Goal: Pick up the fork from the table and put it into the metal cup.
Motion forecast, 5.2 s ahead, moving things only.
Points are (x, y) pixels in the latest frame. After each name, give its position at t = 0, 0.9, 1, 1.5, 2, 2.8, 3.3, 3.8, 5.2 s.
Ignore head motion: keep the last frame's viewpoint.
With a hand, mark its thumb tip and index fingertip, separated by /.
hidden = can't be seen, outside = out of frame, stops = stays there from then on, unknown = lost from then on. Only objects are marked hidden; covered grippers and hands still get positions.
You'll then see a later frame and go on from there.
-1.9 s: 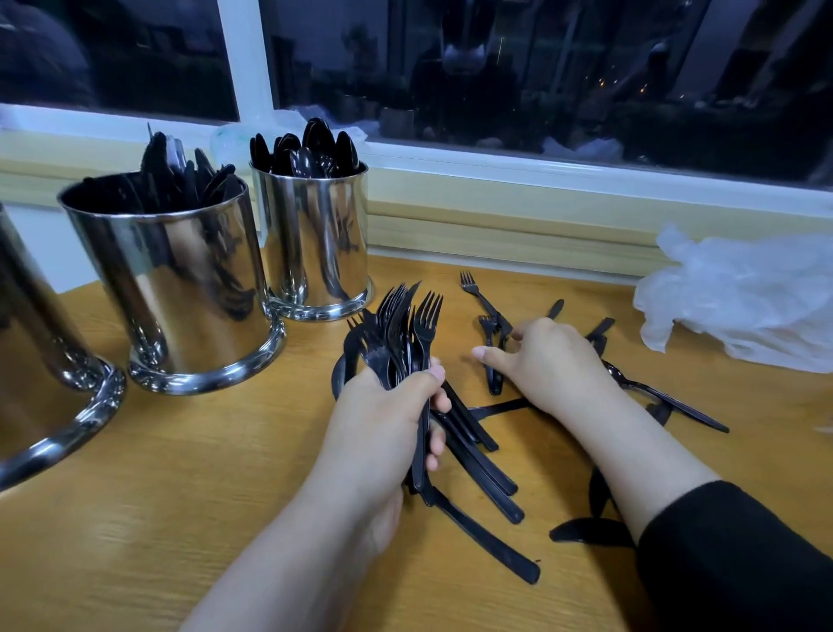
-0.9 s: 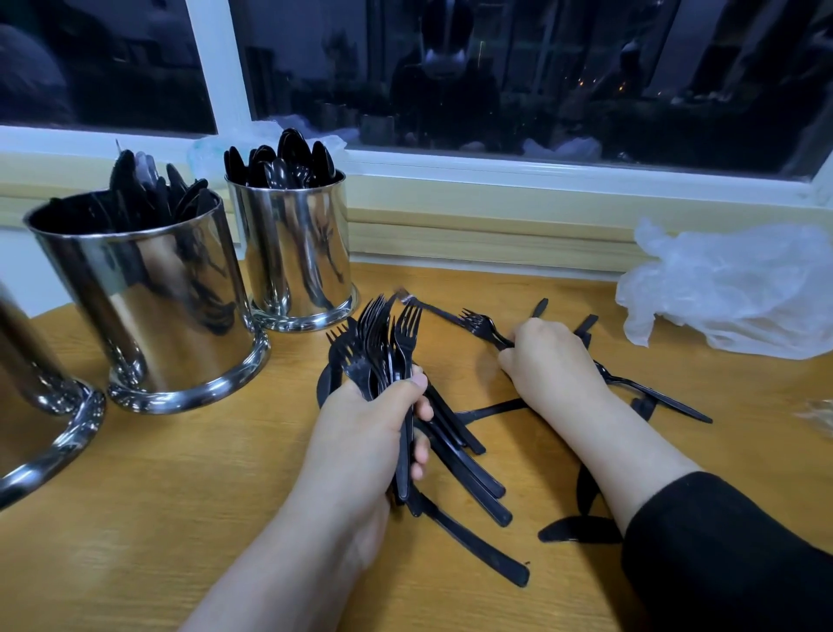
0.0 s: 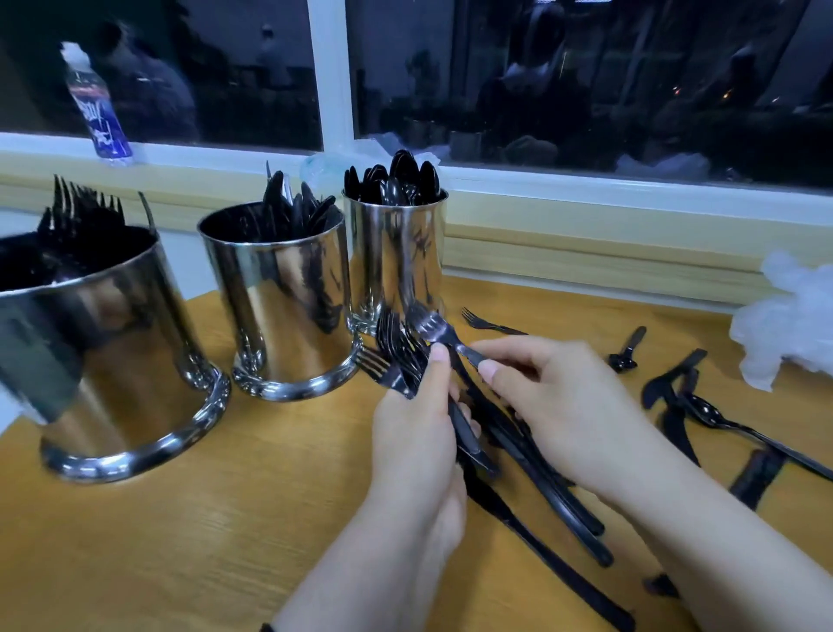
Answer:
bunch of black plastic forks: (427, 387) (409, 377) (404, 377) (398, 374) (377, 395) (316, 430) (267, 351) (34, 132) (28, 240)
black plastic fork: (505, 330) (514, 326) (512, 329) (462, 329) (383, 400) hidden hidden hidden hidden
left hand: (443, 345)/(456, 379) (440, 343)/(432, 363) (437, 342)/(428, 362) (416, 329)/(428, 328) (401, 352)/(417, 377) (338, 408)/(301, 448) (264, 337)/(278, 354) outside outside/(1, 219)
right hand: (483, 359)/(461, 362) (520, 332)/(526, 328) (521, 333)/(525, 332) (470, 347)/(459, 343) (418, 337)/(417, 351) (253, 360)/(276, 376) (185, 277)/(217, 304) outside/(13, 68) outside

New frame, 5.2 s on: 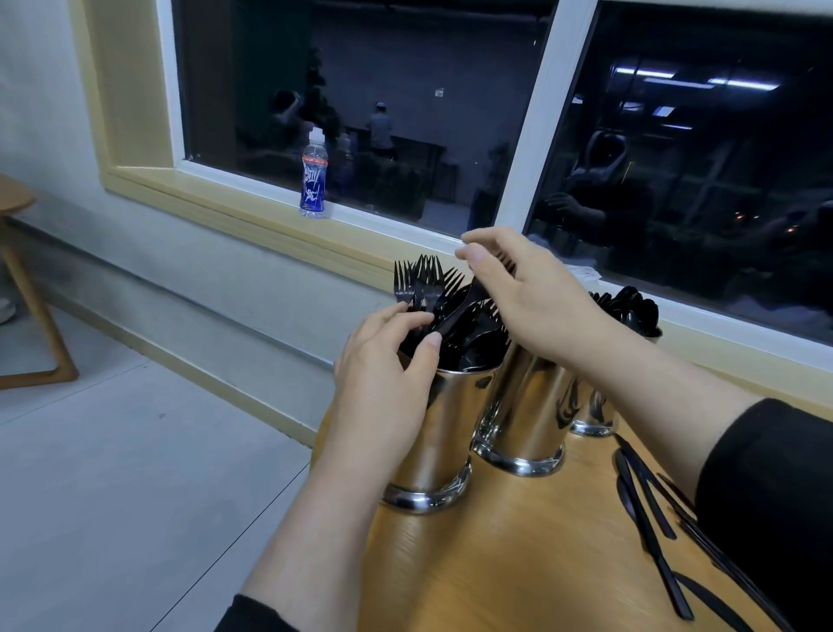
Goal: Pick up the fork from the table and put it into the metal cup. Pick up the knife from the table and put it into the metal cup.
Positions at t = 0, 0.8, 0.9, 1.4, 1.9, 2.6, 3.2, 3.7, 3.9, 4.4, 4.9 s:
black plastic knife: (716, 606) (716, 606) (716, 606) (716, 606) outside (667, 502) (593, 492) (592, 495) (608, 499) hidden hidden
black plastic knife: (651, 545) (651, 545) (651, 545) (651, 545) (651, 545) (651, 545) (649, 520) (698, 477) (661, 498) hidden hidden
black plastic knife: hidden hidden hidden hidden hidden hidden hidden (798, 587) (798, 587) (758, 578) (754, 585)
left hand: (431, 328)/(433, 312) (670, 414)/(661, 443) (747, 466)/(739, 485) (660, 517)/(647, 531) (686, 494)/(684, 527) (694, 481)/(715, 512) (626, 445)/(640, 463) (617, 440)/(634, 455) (651, 439)/(655, 459) (630, 438)/(650, 451) (627, 445)/(649, 456)
right hand: (469, 248)/(458, 244) (756, 409)/(710, 389) (820, 479)/(771, 451) outside/(767, 624) (777, 629)/outside (711, 522)/(699, 530) (653, 517)/(673, 534) (714, 514)/(717, 543) (689, 534)/(699, 564) (696, 559)/(722, 579) (709, 589)/(725, 602)

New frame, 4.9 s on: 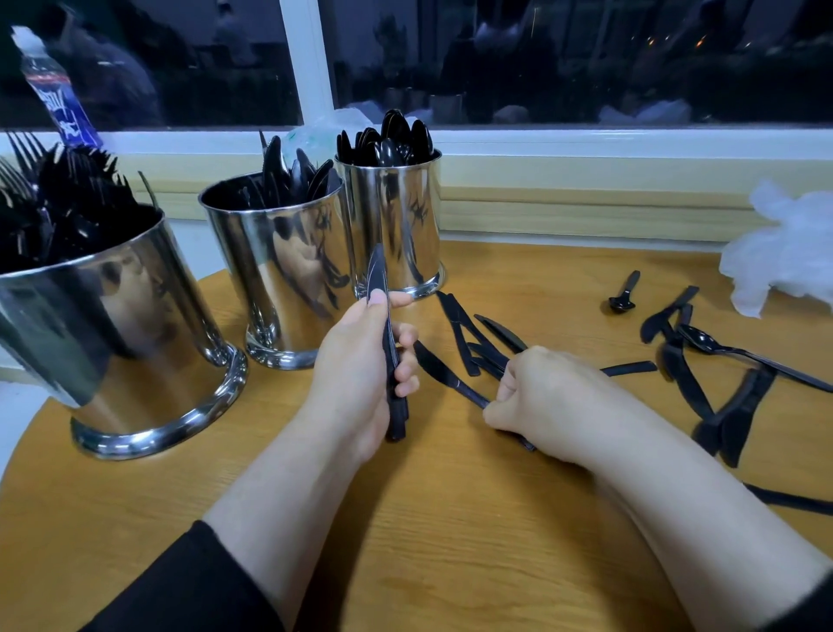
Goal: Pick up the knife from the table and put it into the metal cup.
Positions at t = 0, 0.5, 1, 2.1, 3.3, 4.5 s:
black plastic knife: (474, 395) (492, 376) (417, 344) hidden hidden hidden
black plastic knife: (508, 339) (508, 339) (508, 339) (541, 360) (466, 347) hidden
bunch of black plastic knives: (388, 345) (384, 343) (397, 346) (440, 334) (447, 331) (454, 336)
left hand: (378, 294)/(411, 298) (377, 298)/(405, 298) (398, 292)/(427, 314) (442, 303)/(458, 287) (447, 285)/(473, 318) (474, 288)/(482, 325)
right hand: (487, 410)/(504, 417) (488, 391)/(486, 383) (429, 365)/(417, 352) (556, 371)/(563, 377) (559, 308)/(551, 321) (542, 365)/(561, 377)

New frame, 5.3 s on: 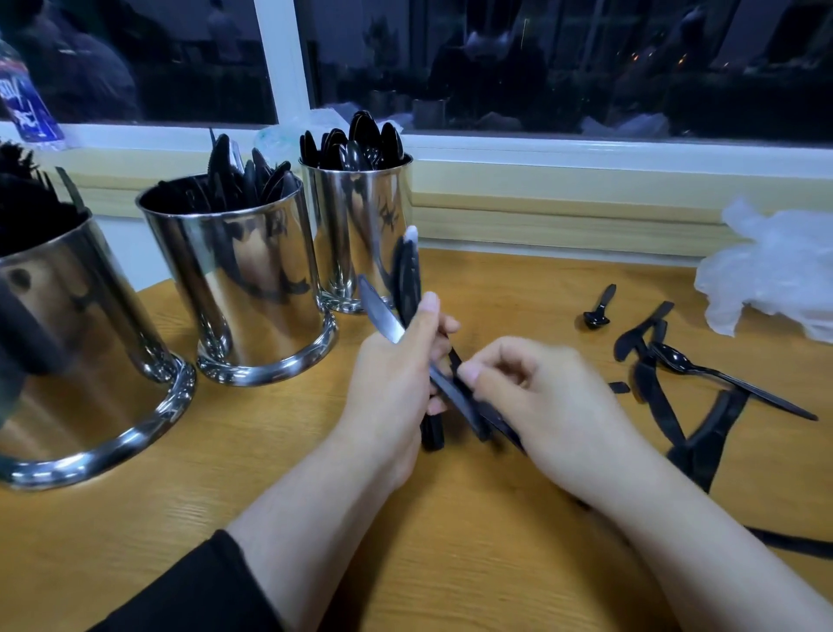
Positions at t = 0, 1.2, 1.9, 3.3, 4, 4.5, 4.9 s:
black plastic knife: hidden hidden (508, 428) (429, 360) hidden hidden hidden
black plastic knife: (617, 387) (617, 387) (617, 387) (617, 387) (538, 400) (452, 354) (387, 358)
bunch of black plastic knives: (418, 341) (413, 356) (376, 350) (408, 356) (391, 356) (413, 350) (373, 337)
left hand: (431, 290)/(458, 330) (449, 301)/(460, 333) (399, 287)/(401, 327) (431, 294)/(436, 348) (414, 295)/(424, 331) (437, 290)/(467, 329) (380, 275)/(407, 314)
right hand: (466, 360)/(466, 386) (462, 378)/(464, 403) (517, 430)/(521, 439) (535, 328)/(534, 349) (534, 398)/(542, 401) (461, 361)/(459, 369) (470, 347)/(473, 360)

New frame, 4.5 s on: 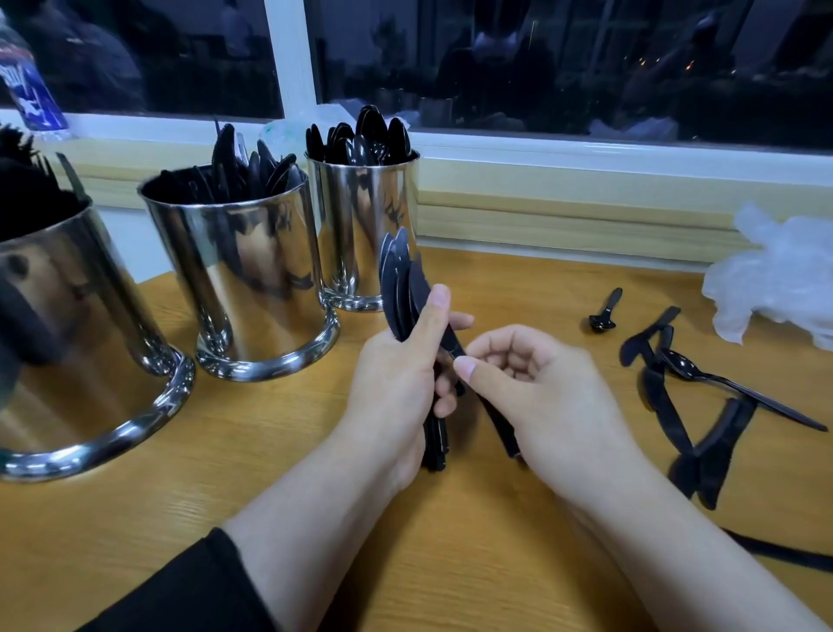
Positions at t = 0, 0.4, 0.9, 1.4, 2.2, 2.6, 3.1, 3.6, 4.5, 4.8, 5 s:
black plastic knife: (458, 354) (383, 352) hidden hidden hidden hidden hidden hidden hidden hidden hidden
black plastic knife: (454, 347) (454, 347) (445, 343) (465, 278) hidden hidden hidden hidden hidden hidden hidden
black plastic knife: (433, 360) (433, 360) (433, 360) (433, 360) (427, 362) (435, 359) (425, 290) (393, 336) hidden hidden hidden
bunch of black plastic knives: (416, 349) (380, 337) (386, 343) (381, 350) (385, 348) (377, 351) (384, 356) (394, 354) (497, 391) (518, 362) (524, 351)
left hand: (443, 288)/(472, 330) (385, 272)/(411, 312) (389, 285)/(401, 303) (382, 286)/(400, 311) (388, 286)/(404, 313) (381, 289)/(398, 312) (369, 273)/(407, 309) (400, 285)/(412, 326) (538, 411)/(515, 418) (518, 339)/(516, 391) (493, 320)/(493, 396)
right hand: (465, 362)/(463, 370) (474, 348)/(477, 361) (473, 354)/(483, 363) (478, 309)/(477, 294) (427, 365)/(445, 361) (456, 359)/(463, 365) (462, 315)/(466, 322) (421, 362)/(432, 376) (508, 296)/(510, 334) (547, 270)/(531, 299) (540, 272)/(519, 288)

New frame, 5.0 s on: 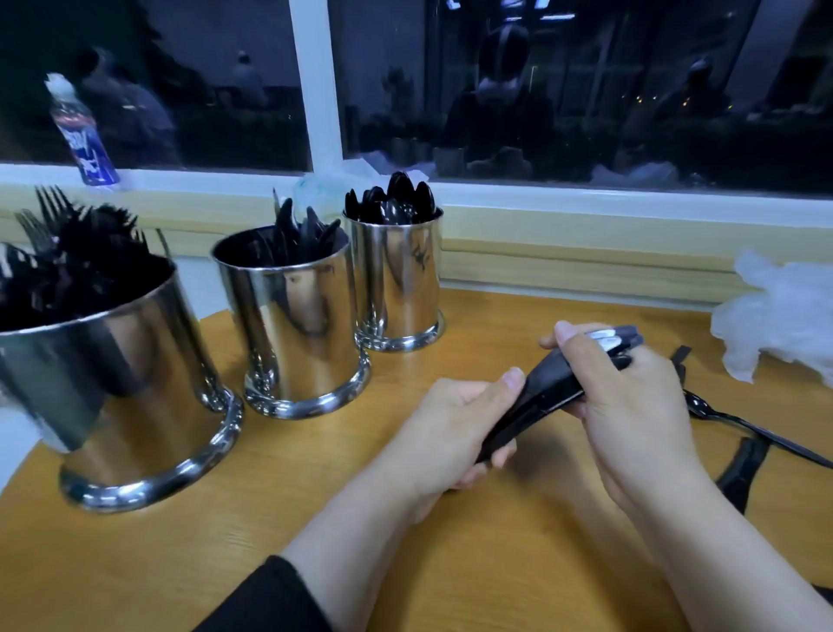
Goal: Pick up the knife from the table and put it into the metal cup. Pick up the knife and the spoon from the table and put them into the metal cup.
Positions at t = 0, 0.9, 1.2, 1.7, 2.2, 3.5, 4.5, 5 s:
bunch of black plastic knives: (547, 391) (322, 146) (306, 238) stops
black plastic knife: (736, 565) (736, 565) (736, 565) (736, 565) (736, 565) (810, 554) (597, 431) (560, 413)
pair of black plastic knives: (742, 474) (742, 474) (742, 474) (742, 474) (742, 474) (742, 474) (698, 471) (676, 403)
left hand: (520, 366)/(522, 435) (223, 311)/(255, 307) (212, 313)/(241, 312) (302, 315)/(335, 329) (687, 539)/(666, 498) (665, 461)/(654, 524) (597, 364)/(632, 407) (551, 359)/(588, 362)
right hand: (560, 324)/(543, 339) (276, 22)/(292, 76) (251, 161)/(288, 139) (411, 197)/(398, 217) outside/(816, 547) (807, 565)/(826, 580) (698, 472)/(698, 467) (679, 413)/(688, 415)

